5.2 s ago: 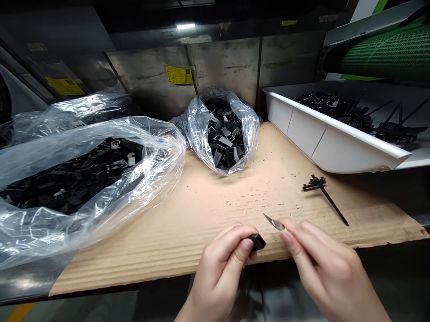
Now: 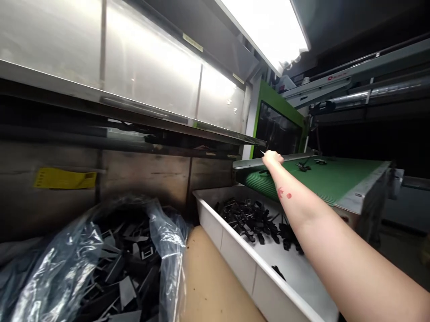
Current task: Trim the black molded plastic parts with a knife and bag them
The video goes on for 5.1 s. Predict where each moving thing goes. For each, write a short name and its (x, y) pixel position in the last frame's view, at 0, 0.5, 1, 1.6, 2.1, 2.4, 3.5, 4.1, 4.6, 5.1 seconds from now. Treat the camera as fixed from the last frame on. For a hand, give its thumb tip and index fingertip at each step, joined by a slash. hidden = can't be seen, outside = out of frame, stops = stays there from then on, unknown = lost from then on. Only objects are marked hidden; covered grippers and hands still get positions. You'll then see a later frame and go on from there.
utility knife: (266, 154) (259, 151) hidden outside outside hidden hidden hidden hidden hidden
black plastic sprue: hidden (252, 165) hidden hidden outside outside stops
right hand: (259, 157)/(263, 154) (250, 161)/(252, 158) unknown

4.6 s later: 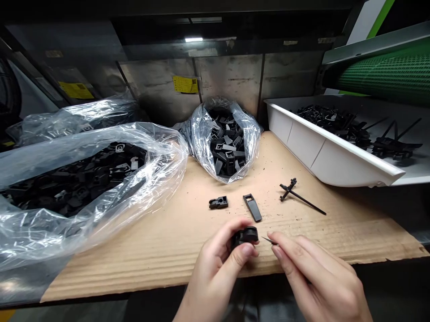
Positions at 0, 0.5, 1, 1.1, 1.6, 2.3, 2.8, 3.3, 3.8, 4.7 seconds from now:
utility knife: (277, 244) (265, 256) (296, 259) (285, 245) (271, 248) (287, 252) (282, 268) (321, 264) (322, 264) (313, 282)
chunky black plastic clip: (245, 237) (247, 245) (250, 247) (250, 242) (249, 242) (257, 256) (264, 265) (262, 255) stops
left hand: (252, 243)/(251, 221) (250, 246)/(263, 246) (255, 248)/(267, 247) (255, 246)/(265, 244) (255, 244)/(265, 245) (252, 257)/(264, 243) (259, 264)/(275, 257) (258, 260)/(271, 247) (268, 264)/(273, 248) (255, 247)/(269, 253)
right hand: (278, 256)/(266, 240) (269, 262)/(251, 266) (292, 275)/(273, 261) (289, 266)/(271, 243) (273, 257)/(259, 242) (291, 255)/(291, 279) (284, 265)/(294, 301) (285, 263)/(281, 250) (293, 244)/(290, 250) (300, 268)/(282, 238)

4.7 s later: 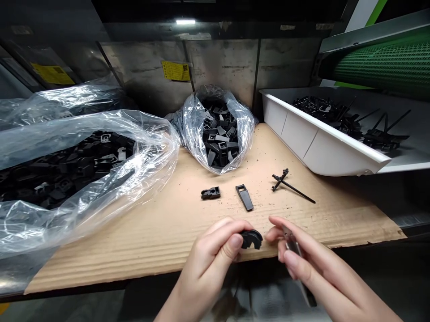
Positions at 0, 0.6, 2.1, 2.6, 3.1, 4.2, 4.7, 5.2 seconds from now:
utility knife: (298, 264) (325, 250) hidden hidden (273, 249) (303, 260) (286, 252) (273, 246)
chunky black plastic clip: (249, 239) (258, 266) hidden hidden hidden hidden hidden hidden
chunky black plastic clip: (210, 193) (210, 193) (210, 193) (242, 226) (256, 240) (262, 243) (243, 239) (245, 241)
left hand: (244, 234)/(257, 239) (256, 236)/(252, 273) (159, 174)/(163, 161) (241, 229)/(251, 217) (259, 251)/(272, 239) (266, 253)/(279, 239) (253, 251)/(259, 244) (256, 245)/(261, 238)
right hand: (287, 252)/(271, 225) (287, 267)/(285, 271) unknown

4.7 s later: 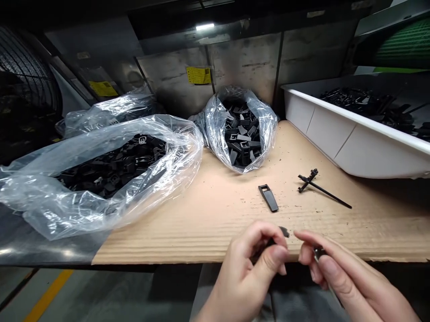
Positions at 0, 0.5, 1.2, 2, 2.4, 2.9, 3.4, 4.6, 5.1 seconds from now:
utility knife: (320, 256) (306, 248) (306, 251) (333, 309) (307, 257) (306, 251) (329, 257) (353, 280) (338, 268)
chunky black plastic clip: (274, 238) (276, 240) (281, 246) (285, 245) (279, 237) (281, 240) (289, 244) (292, 251) (304, 244)
left hand: (288, 250)/(291, 244) (288, 245)/(293, 239) (289, 252)/(300, 248) (289, 250)/(301, 245) (285, 242)/(295, 242) (290, 246)/(297, 256) (287, 252)/(303, 245) (288, 255)/(308, 254) (300, 257)/(295, 219)
right hand: (317, 265)/(301, 246) (313, 259)/(297, 246) (314, 260)/(304, 273) (324, 304)/(309, 315) (307, 267)/(285, 241) (306, 257)/(297, 245) (331, 255)/(315, 259) (330, 259)/(314, 273) unknown

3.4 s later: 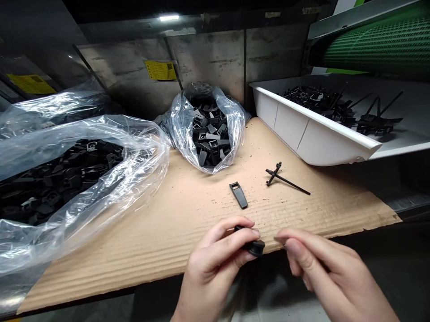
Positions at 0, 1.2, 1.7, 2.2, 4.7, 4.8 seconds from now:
utility knife: (288, 248) (304, 267) (293, 258) (282, 250) (291, 252) (294, 253)
chunky black plastic clip: (251, 243) (253, 251) (259, 243) (242, 230) hidden hidden
flat black plastic lever: (239, 195) (239, 195) (239, 195) (239, 195) (248, 233) (249, 234)
left hand: (251, 251)/(263, 241) (252, 253)/(266, 250) (256, 257)/(255, 218) (244, 243)/(247, 223) (242, 232)/(240, 220) (250, 243)/(252, 227)
right hand: (289, 246)/(276, 252) (285, 252)/(274, 266) unknown

